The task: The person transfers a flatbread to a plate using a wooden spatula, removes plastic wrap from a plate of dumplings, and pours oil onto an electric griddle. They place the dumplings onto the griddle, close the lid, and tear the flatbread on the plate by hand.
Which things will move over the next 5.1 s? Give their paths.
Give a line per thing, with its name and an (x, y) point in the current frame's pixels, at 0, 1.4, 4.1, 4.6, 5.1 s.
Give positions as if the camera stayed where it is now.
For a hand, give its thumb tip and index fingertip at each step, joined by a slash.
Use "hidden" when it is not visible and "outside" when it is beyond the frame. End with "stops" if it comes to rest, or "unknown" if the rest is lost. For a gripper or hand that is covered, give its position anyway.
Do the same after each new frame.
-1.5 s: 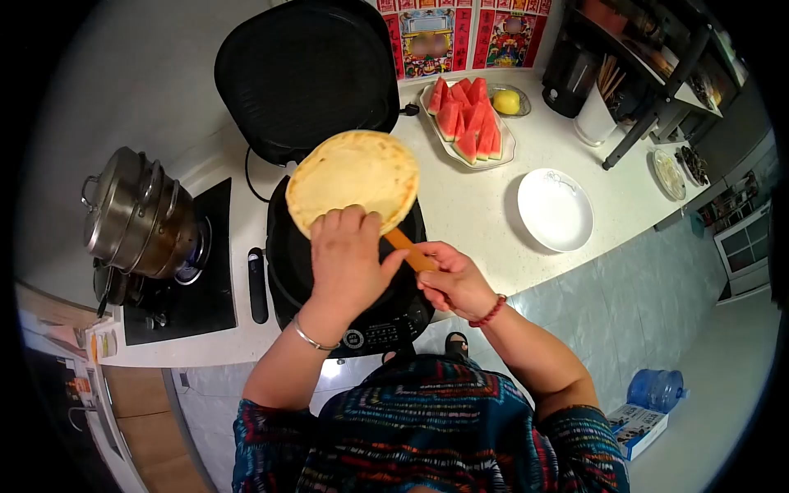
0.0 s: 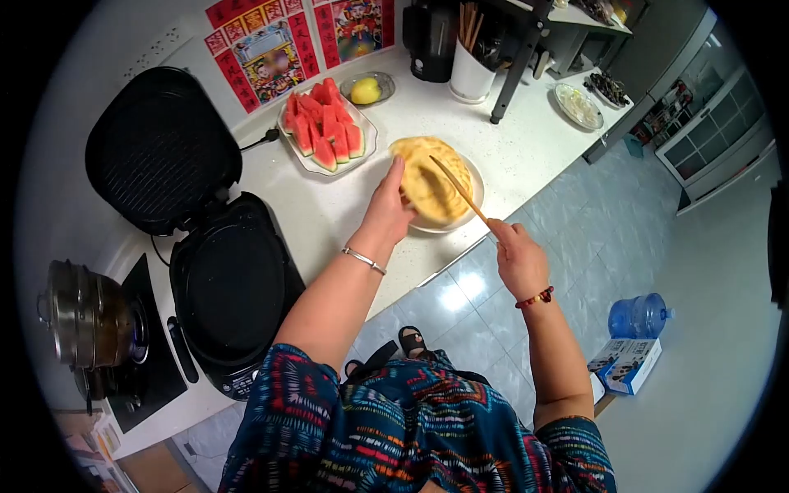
wooden spatula: (464, 194) hidden (486, 164) stops
left hand: (392, 155)/(412, 159) (267, 349)/(263, 337) unknown
right hand: (505, 244)/(496, 224) (432, 152)/(425, 137) unknown

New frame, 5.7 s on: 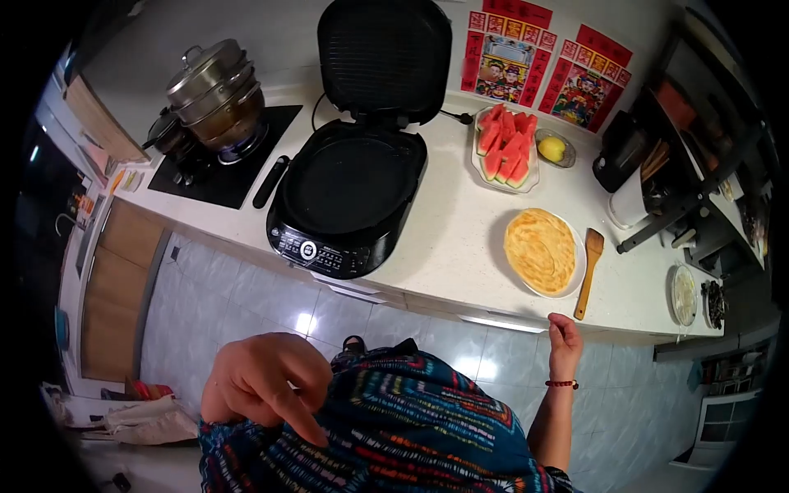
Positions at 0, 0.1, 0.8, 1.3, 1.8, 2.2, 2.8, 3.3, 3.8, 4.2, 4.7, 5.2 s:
round golden flatbread: (540, 251) (540, 251) (540, 251) (540, 251) (540, 251) (540, 251) (540, 251) (540, 251) (540, 251) (550, 248) (578, 215) (578, 215)
plain white plate: (547, 254) (547, 254) (547, 254) (547, 254) (547, 254) (547, 254) (547, 254) (547, 254) (547, 254) (559, 250) (584, 214) (584, 214)
plastic-wrapped plate of dumplings: (683, 296) (683, 296) (683, 296) (683, 296) (683, 296) (680, 294) (661, 300) (603, 278) (483, 252) (473, 242) (488, 229) (482, 205)
left hand: (297, 417)/(322, 440) (285, 411)/(309, 432) (233, 308)/(237, 308) (427, 355)/(427, 345) (605, 357)/(616, 348) (604, 355)/(619, 346) (621, 317)/(621, 306) (573, 313)/(571, 296) (456, 315)/(462, 303) (443, 286)/(450, 269) (461, 272)/(463, 258) (459, 288)/(441, 275)
right hand: (552, 326)/(553, 317) (545, 321)/(545, 312) (515, 338)/(518, 328) (630, 353)/(632, 349) (675, 316)/(666, 310) (669, 312)/(669, 306) (658, 340)/(655, 329) (613, 309)/(607, 292) (519, 289)/(504, 286) (537, 280)/(530, 268) (563, 233)/(556, 228) (473, 116)/(470, 117)

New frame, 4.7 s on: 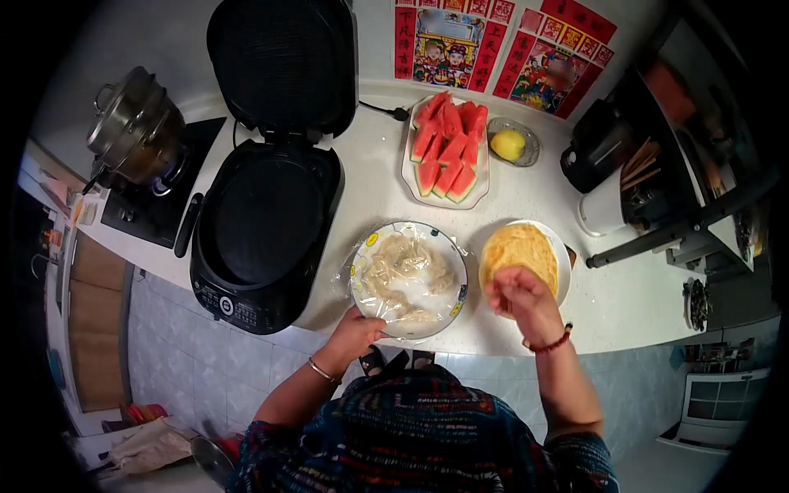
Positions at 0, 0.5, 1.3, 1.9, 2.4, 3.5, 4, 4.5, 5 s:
black power plug with cord: (399, 113) (399, 113) (402, 108) (389, 82) outside outside outside outside outside
left hand: (384, 322)/(389, 301) (386, 335)/(367, 318) (375, 332)/(363, 325) (378, 331)/(370, 321) (374, 328)/(368, 332) (371, 333)/(369, 323) (369, 331)/(369, 324) (374, 330)/(373, 327) (369, 326)/(365, 320)
right hand: (506, 284)/(497, 277) (401, 116)/(399, 116) (390, 110)/(390, 115) (389, 77)/(393, 85) outside outside outside outside outside

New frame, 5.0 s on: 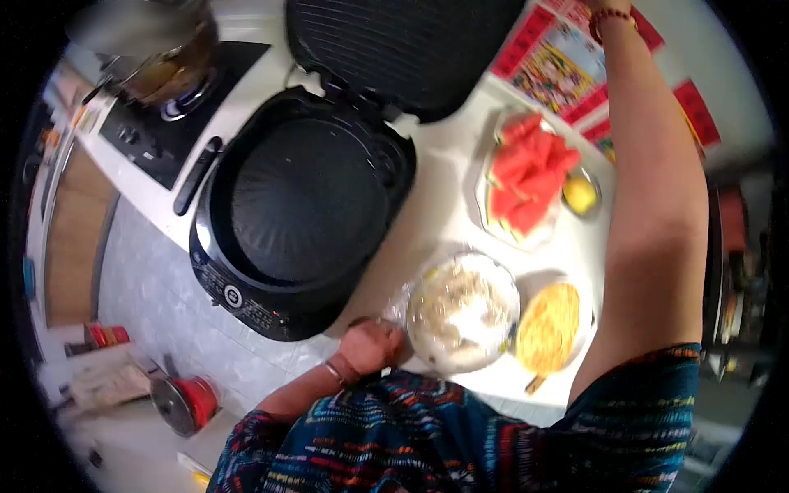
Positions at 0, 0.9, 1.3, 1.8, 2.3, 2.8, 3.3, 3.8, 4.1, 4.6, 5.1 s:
glass oil jug with black lid: hidden (755, 279) (755, 279) (755, 279) (755, 276) (760, 297) (743, 357) (711, 412) (674, 428) (436, 460) (364, 337)
left hand: (396, 349)/(393, 342) (399, 344)/(393, 343) (394, 337)/(389, 342) (476, 388)/(468, 392) (476, 384)/(470, 389) (471, 382)/(464, 386) (476, 387)/(469, 388) (473, 393)/(464, 393) (414, 374)/(404, 376) (406, 362)/(400, 359) (406, 366)/(399, 361)
right hand: outside (700, 424)/(691, 418) (748, 366)/(751, 361) (752, 278)/(758, 271) (754, 260)/(749, 263) unknown

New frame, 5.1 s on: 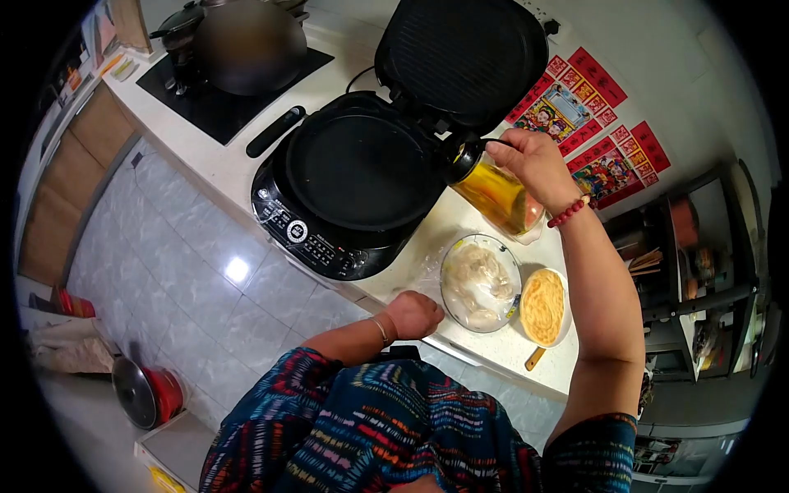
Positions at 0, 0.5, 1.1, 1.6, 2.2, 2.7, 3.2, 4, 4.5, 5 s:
glass oil jug with black lid: (491, 187) (460, 181) (408, 153) (429, 128) (358, 134) (287, 106) (299, 104) (293, 98) (288, 102) (299, 113)
left hand: (433, 323)/(427, 318) (433, 323)/(427, 318) (433, 324)/(429, 319) (434, 326)/(428, 321) (187, 155)/(183, 153) (182, 90)/(188, 84) (187, 87)/(185, 88) (190, 86)/(184, 86) (190, 85)/(182, 87) (196, 137)/(195, 137)
right hand: (488, 149)/(493, 156) (456, 143)/(465, 148) (405, 114)/(420, 120) (429, 89)/(441, 98) (447, 135)/(457, 147) (405, 148)/(402, 165) (399, 144)/(402, 166) (389, 136)/(391, 158) (382, 138)/(388, 157) (383, 138)/(397, 156)

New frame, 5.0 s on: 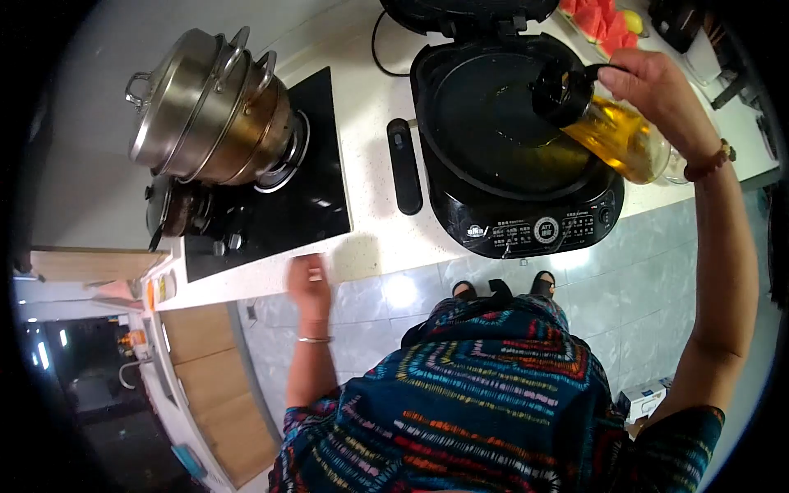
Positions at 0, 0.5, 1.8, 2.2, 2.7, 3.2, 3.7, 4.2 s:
glass oil jug with black lid: (600, 123) (640, 112) (543, 96) (553, 59) (647, 114) (607, 151) (647, 85) hidden
left hand: (316, 260)/(315, 261) (404, 229)/(401, 241) (399, 235)/(397, 243) (400, 235)/(398, 243) (400, 234)/(399, 243) (402, 236)/(399, 244) (401, 239)/(400, 245) (416, 270)/(405, 272)
right hand: (599, 76)/(606, 85) (636, 70)/(636, 73) (507, 57)/(526, 55) (520, 17)/(536, 21) (629, 68)/(640, 72) (599, 107)/(614, 111) (717, 77)/(715, 120) unknown

